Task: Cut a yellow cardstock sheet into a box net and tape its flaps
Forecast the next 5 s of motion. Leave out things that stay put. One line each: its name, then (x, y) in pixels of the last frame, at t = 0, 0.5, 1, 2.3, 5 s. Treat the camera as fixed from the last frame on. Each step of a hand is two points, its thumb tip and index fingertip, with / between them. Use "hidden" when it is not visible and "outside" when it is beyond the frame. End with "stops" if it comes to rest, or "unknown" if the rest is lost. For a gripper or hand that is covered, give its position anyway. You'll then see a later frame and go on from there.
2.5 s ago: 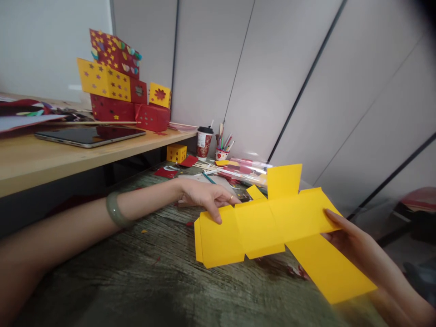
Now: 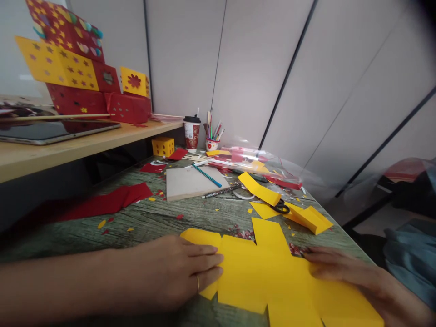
yellow cardstock box net: (278, 277) (274, 262) (262, 244) (259, 247) (259, 247)
black-handled scissors: (278, 207) (278, 207) (278, 207) (278, 207) (272, 198)
folded yellow cardstock offcut: (311, 219) (311, 219) (311, 219) (299, 211) (295, 217)
left hand: (203, 286)/(224, 276) (192, 297)/(227, 286) (227, 275)/(246, 253) (237, 295)/(255, 279) (235, 289)/(259, 274)
right hand: (333, 285)/(333, 264) (336, 285)/(307, 251) (274, 286)/(258, 244) (306, 215)/(294, 207) (273, 199)/(273, 195)

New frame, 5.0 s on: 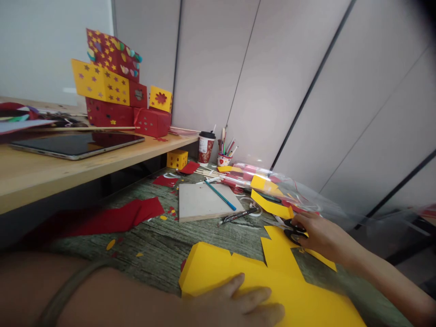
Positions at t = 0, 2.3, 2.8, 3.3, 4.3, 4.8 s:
black-handled scissors: (290, 228) hidden hidden (340, 244) stops
long yellow cardstock strip: (271, 205) (271, 205) (271, 205) (271, 205) (280, 192) (279, 193)

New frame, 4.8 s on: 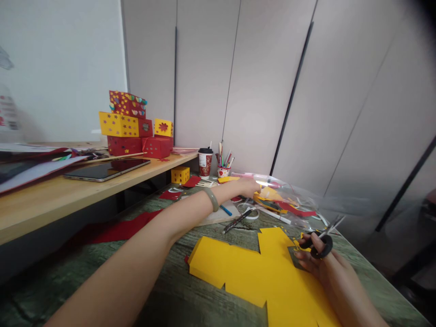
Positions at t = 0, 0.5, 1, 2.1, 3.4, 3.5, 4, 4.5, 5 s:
black-handled scissors: (324, 236) (415, 224) (283, 202) (233, 194) (263, 171) (266, 166) (273, 166) stops
wooden board with a painted side: (221, 213) (221, 213) (205, 210) (221, 191) (243, 163) (246, 159) (251, 159) stops
teal pencil: (225, 210) (225, 210) (225, 210) (210, 186) hidden hidden hidden hidden hidden
long yellow cardstock strip: (270, 196) (257, 192) stops
left hand: (261, 196)/(260, 192) (246, 199)/(251, 201) (187, 214)/(196, 195) (207, 189)/(208, 185) (218, 197)/(219, 194) (220, 196)/(221, 193) (223, 202)/(225, 198) (199, 217)/(207, 220) (199, 190)/(199, 188)
right hand: (309, 236)/(304, 239) (381, 214)/(384, 214) (275, 205)/(271, 205) (225, 202)/(228, 192) (257, 171)/(257, 169) (260, 168)/(260, 166) (265, 168)/(264, 167) (266, 172)/(265, 171) (259, 176)/(264, 173)

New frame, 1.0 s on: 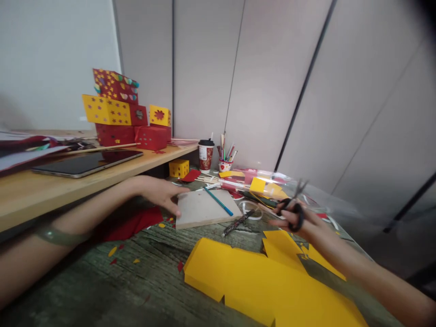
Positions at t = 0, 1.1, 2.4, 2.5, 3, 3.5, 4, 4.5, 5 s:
black-handled scissors: (294, 205) (236, 192) (270, 167) (274, 161) (283, 162) (285, 165) (286, 165) (283, 168) (287, 167)
wooden board with a painted side: (204, 207) (202, 186) (239, 156) (242, 152) (248, 152) (248, 154) (247, 154) (245, 156) (249, 155)
teal pencil: (219, 202) (223, 186) hidden hidden hidden hidden hidden hidden hidden
left hand: (182, 214)/(195, 192) (206, 186)/(208, 181) (218, 194)/(219, 190) (221, 193)/(222, 189) (224, 200)/(226, 194) (196, 218)/(206, 221) (198, 185)/(198, 183) (206, 179)/(206, 176) (218, 185)/(220, 180)
right hand: (284, 209)/(280, 208) (227, 201)/(230, 189) (263, 167)/(263, 164) (267, 163)/(266, 161) (273, 164)/(271, 163) (274, 169)/(273, 167) (266, 174)/(271, 170) (265, 175)/(272, 174) (268, 173)/(274, 173)

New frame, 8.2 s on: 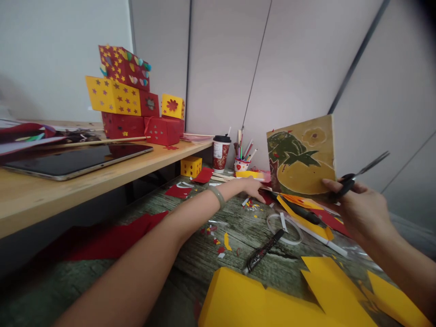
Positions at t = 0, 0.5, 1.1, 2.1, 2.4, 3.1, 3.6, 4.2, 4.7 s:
black-handled scissors: (356, 176) (359, 174) (366, 172) (366, 173) (367, 172) (367, 173) (366, 174) (302, 200) (296, 213)
wooden board with a painted side: (302, 156) (304, 155) (306, 153) (307, 152) (308, 152) (308, 152) (307, 152) (266, 190) (258, 202)
right hand: (331, 180)/(331, 176) (330, 180)/(330, 175) (334, 178)/(333, 174) (334, 178)/(335, 173) (335, 178)/(335, 173) (333, 178)/(335, 173) (328, 181)/(335, 175) (290, 206)/(299, 200) (294, 221)/(291, 210)

